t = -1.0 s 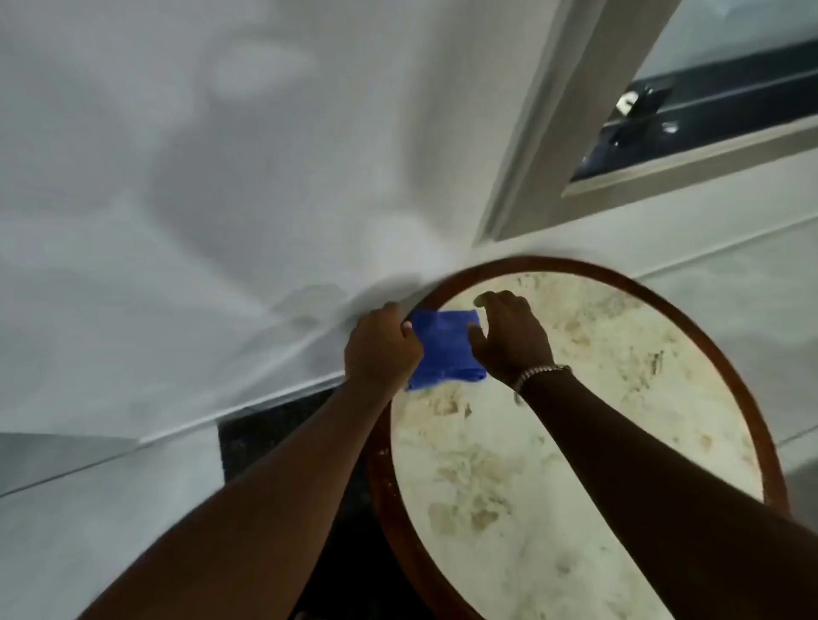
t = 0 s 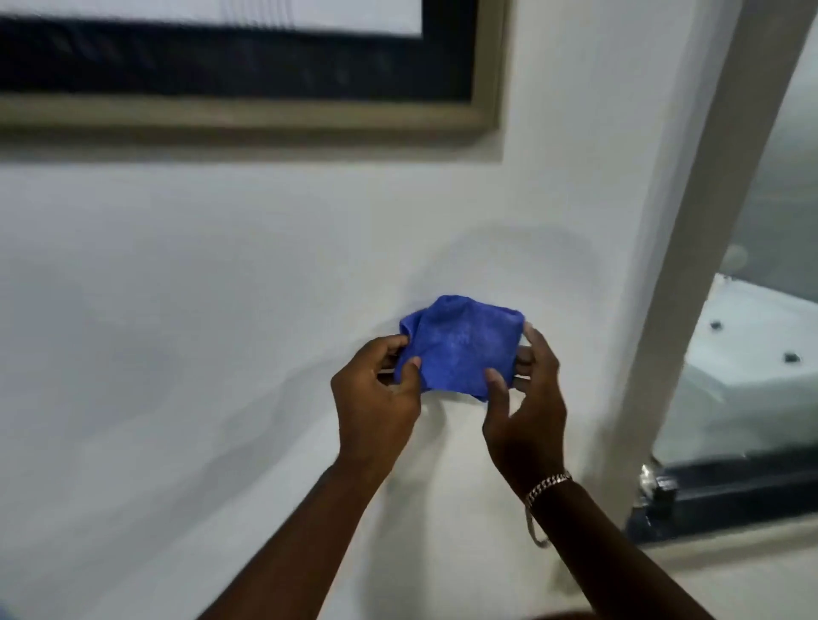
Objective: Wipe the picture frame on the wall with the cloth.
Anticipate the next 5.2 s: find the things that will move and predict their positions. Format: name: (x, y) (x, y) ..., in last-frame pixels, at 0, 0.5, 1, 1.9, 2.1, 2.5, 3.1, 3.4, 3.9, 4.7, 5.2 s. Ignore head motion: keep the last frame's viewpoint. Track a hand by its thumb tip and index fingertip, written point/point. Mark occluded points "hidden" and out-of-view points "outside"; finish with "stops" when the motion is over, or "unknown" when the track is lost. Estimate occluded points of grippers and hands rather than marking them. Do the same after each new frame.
blue cloth: (461, 345) (385, 58) (365, 78) (329, 86) (278, 78) (264, 83) (191, 97) (176, 96) (105, 59) (10, 79) (40, 77)
left hand: (414, 360)/(409, 339) (332, 77)/(329, 43) outside outside outside outside outside outside outside outside outside
right hand: (489, 371)/(525, 327) (409, 97)/(420, 11) (317, 97)/(371, 50) (275, 105)/(319, 53) (243, 119)/(285, 63) (200, 105)/(252, 48) (152, 123)/(174, 72) (130, 135)/(157, 85) (37, 101)/(81, 55) outside outside/(8, 45)

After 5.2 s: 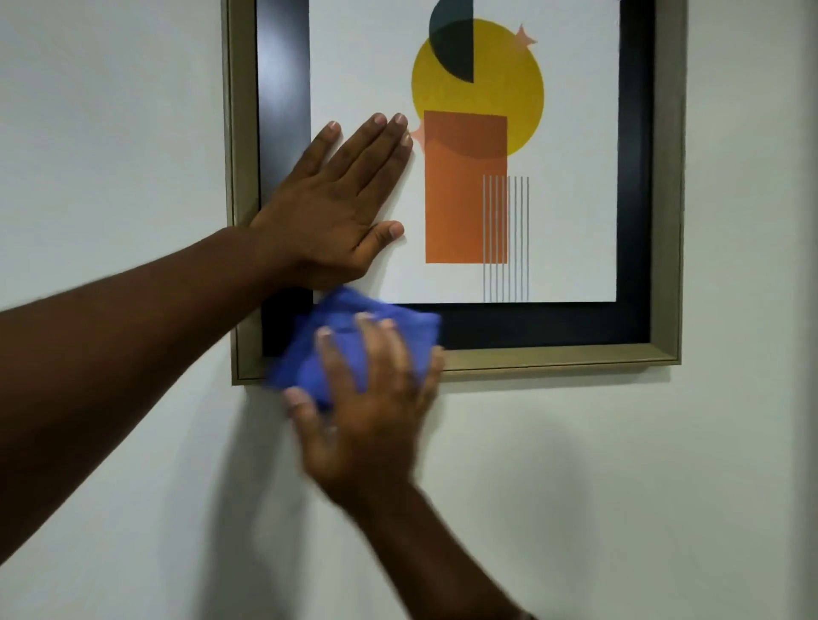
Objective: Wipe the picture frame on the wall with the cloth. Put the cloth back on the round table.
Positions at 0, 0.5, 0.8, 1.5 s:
blue cloth: (358, 348) (544, 348) (556, 349) outside
left hand: (397, 223)/(402, 137) (403, 236)/(395, 156) (488, 381)/(472, 350) outside
right hand: (303, 376)/(336, 325) (548, 356)/(533, 333) (567, 355)/(605, 317) outside

